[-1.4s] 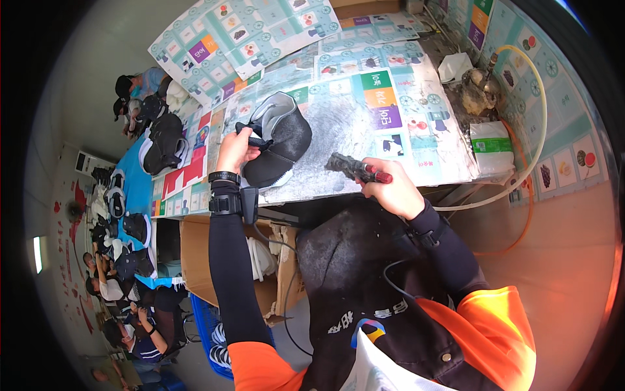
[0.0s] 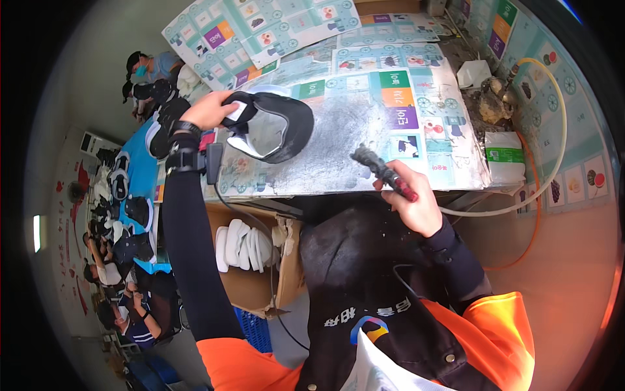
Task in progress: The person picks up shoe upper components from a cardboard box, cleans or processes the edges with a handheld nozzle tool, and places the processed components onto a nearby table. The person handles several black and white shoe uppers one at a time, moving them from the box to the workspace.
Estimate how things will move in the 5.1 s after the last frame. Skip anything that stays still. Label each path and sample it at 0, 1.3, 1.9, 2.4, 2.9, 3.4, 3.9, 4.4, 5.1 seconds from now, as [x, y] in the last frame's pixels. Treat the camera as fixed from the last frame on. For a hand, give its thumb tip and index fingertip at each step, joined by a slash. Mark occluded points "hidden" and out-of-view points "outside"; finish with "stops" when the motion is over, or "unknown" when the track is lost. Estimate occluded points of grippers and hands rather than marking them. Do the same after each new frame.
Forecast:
black shoe upper with white lining: [270, 126] [279, 134] [277, 137] [280, 121] [258, 181] [287, 259] stops
spray gun with red knobs: [384, 173] [364, 175] [375, 172] [402, 160] [451, 113] [454, 118] stops
left hand: [236, 108]/[239, 103] [259, 112]/[263, 106] [257, 115]/[262, 106] [241, 110]/[243, 102] [180, 202]/[182, 204] [237, 261]/[238, 245] [271, 277]/[270, 270] [238, 254]/[236, 252] [185, 136]/[171, 122]
right hand: [384, 200]/[381, 188] [376, 188]/[372, 179] [383, 191]/[380, 183] [405, 185]/[396, 159] [457, 122]/[456, 98] [406, 152]/[398, 137] [388, 173]/[380, 161] [364, 188]/[352, 181] [406, 170]/[398, 160]

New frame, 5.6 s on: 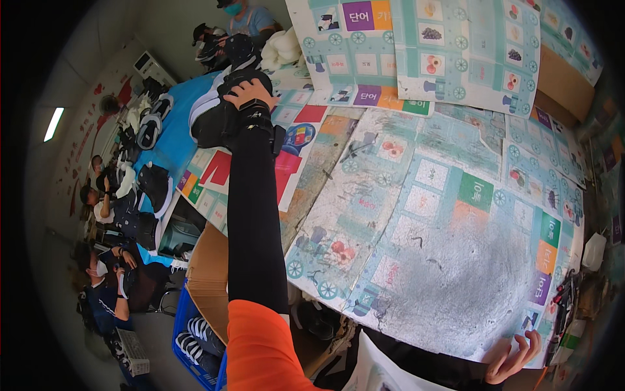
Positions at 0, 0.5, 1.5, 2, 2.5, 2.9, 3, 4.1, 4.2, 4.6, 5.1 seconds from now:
stack of black shoe uppers: [227, 109] [229, 115] [271, 144] [264, 156] stops
black shoe upper with white lining: hidden hidden hidden hidden [224, 194] [182, 232] [156, 279] outside outside outside [362, 381]
left hand: [276, 100]/[252, 82] [267, 81]/[257, 77] [280, 184]/[284, 174] [203, 187]/[211, 191] [226, 203]/[228, 208] [186, 232]/[181, 237] [159, 272]/[151, 275] outside/[339, 388] outside/[340, 390] outside/[338, 390] [333, 373]/[332, 370]
right hand: [510, 347]/[523, 336] [510, 330]/[517, 326] [507, 346]/[515, 338] [507, 342]/[512, 336] [508, 333]/[510, 328] [509, 333]/[512, 327] [510, 340]/[514, 332] outside/[391, 377] outside/[392, 381] outside/[387, 386] [392, 364]/[394, 364]

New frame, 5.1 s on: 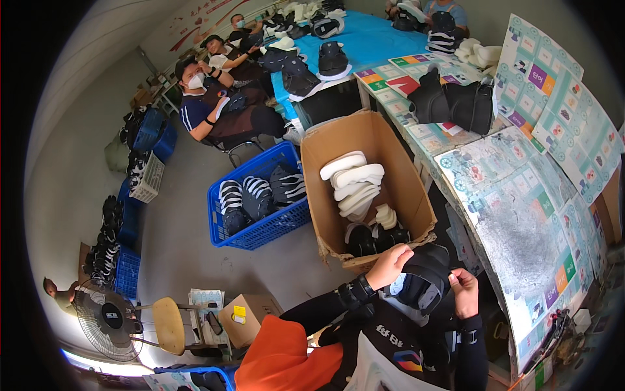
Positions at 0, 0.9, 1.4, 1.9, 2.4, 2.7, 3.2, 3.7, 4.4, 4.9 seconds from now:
spray gun with red knobs: [557, 328] [557, 328] [557, 328] [557, 328] [557, 328] [557, 328] [557, 328] [557, 328] [558, 320] [567, 313]
black shoe upper with white lining: [421, 279] [425, 259] [444, 260] [478, 235] [476, 243] [466, 244] [477, 248] [510, 235] [535, 229] [521, 224]
left hand: [412, 254]/[408, 255] [426, 217]/[422, 219] [430, 213]/[441, 217] [447, 210]/[453, 198] [451, 208]/[450, 201] [442, 213]/[442, 206] [456, 217]/[449, 207] [498, 189]/[489, 180] [542, 196]/[541, 202] [530, 191]/[523, 189]
right hand: [451, 276]/[451, 277] [446, 260]/[438, 224] [491, 238]/[496, 234] [481, 262]/[483, 252] [467, 285]/[463, 287] [495, 290]/[495, 280] [517, 301]/[538, 268] [522, 377]/[536, 366] [540, 338]/[553, 333] [553, 324]/[561, 319]

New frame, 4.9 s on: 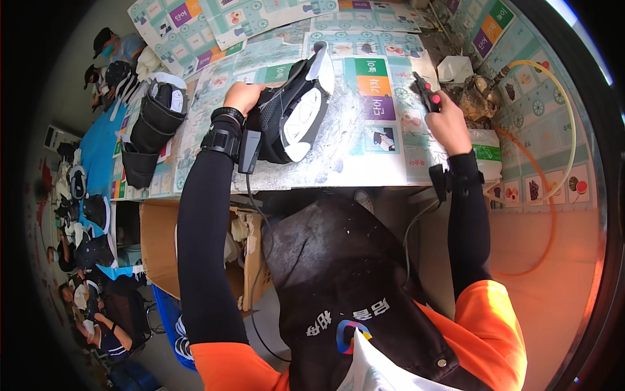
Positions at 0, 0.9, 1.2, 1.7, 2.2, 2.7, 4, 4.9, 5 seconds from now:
spray gun with red knobs: [427, 94] [355, 124] [351, 123] [340, 133] [344, 137] [354, 137] [323, 136] [344, 128] [337, 137]
black shoe upper with white lining: [291, 109] [292, 109] [292, 109] [290, 111] [292, 113] [290, 117] [276, 100] [276, 111] [274, 113]
left hand: [262, 86]/[258, 92] [265, 87]/[260, 96] [264, 88]/[262, 95] [260, 89]/[259, 96] [258, 91]/[261, 94] [256, 94]/[262, 96] [236, 84]/[242, 84] [236, 91]/[237, 82] [235, 93]/[237, 83]
right hand: [426, 118]/[430, 103] [368, 138]/[363, 133] [363, 135]/[360, 131] [353, 151]/[348, 143] [356, 155]/[351, 149] [366, 157]/[359, 150] [342, 142]/[338, 140] [357, 142]/[353, 136] [353, 149]/[348, 144]

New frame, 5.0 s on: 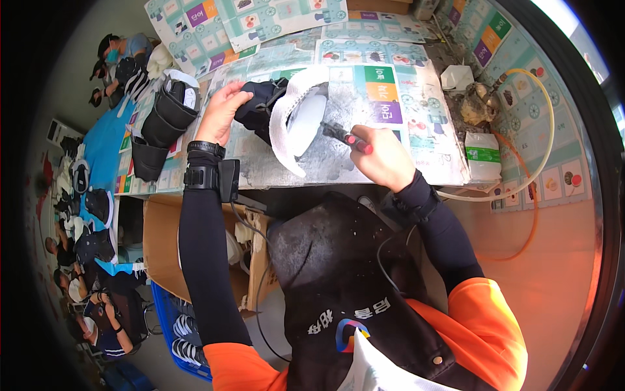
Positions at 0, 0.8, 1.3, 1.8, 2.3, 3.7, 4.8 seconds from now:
spray gun with red knobs: [346, 138] [341, 133] [338, 127] [318, 138] [326, 129] [342, 139] [414, 136]
black shoe upper with white lining: [284, 115] [276, 145] [268, 136] [272, 143] [274, 144] [278, 144] [244, 138]
left hand: [248, 94]/[249, 84] [257, 96]/[255, 108] [231, 91]/[237, 88] [241, 109]/[244, 109] [242, 110]/[244, 111] [244, 110]/[245, 110] [196, 143]/[185, 148]
right hand: [361, 148]/[357, 144] [355, 145]/[353, 143] [344, 149]/[337, 143] [332, 156]/[336, 160] [341, 156]/[348, 155] [352, 153]/[353, 151] [423, 163]/[405, 145]

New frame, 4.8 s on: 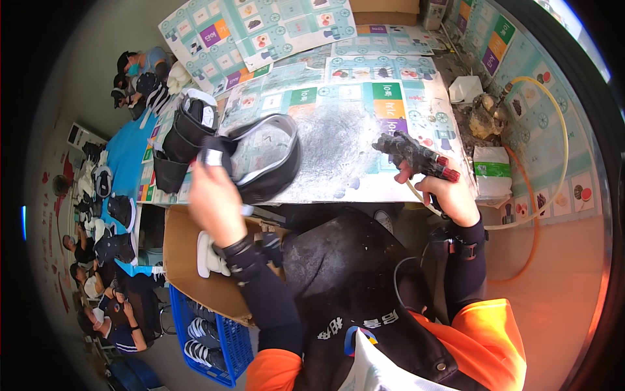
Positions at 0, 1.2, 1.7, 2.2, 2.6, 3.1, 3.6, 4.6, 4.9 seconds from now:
spray gun with red knobs: [415, 156] [379, 155] [374, 170] [380, 146] [378, 138] [378, 143] [371, 151] [365, 168] [365, 170]
black shoe upper with white lining: [256, 158] [323, 112] [317, 110] [305, 96] [307, 94] [306, 97] [290, 124] [287, 154] [288, 156]
left hand: [212, 163]/[202, 166] [359, 96]/[352, 87] [360, 101]/[349, 92] [339, 91]/[337, 89] [354, 96]/[345, 92] [354, 99]/[345, 95] [324, 138]/[322, 125] [310, 183]/[303, 168] [311, 186]/[305, 171]
right hand: [424, 183]/[407, 165] [393, 167]/[387, 164] [389, 179]/[386, 178] [387, 162]/[386, 155] [387, 152]/[383, 149] [388, 153]/[384, 150] [380, 165]/[378, 162] [379, 181]/[378, 182] [376, 186]/[374, 187]

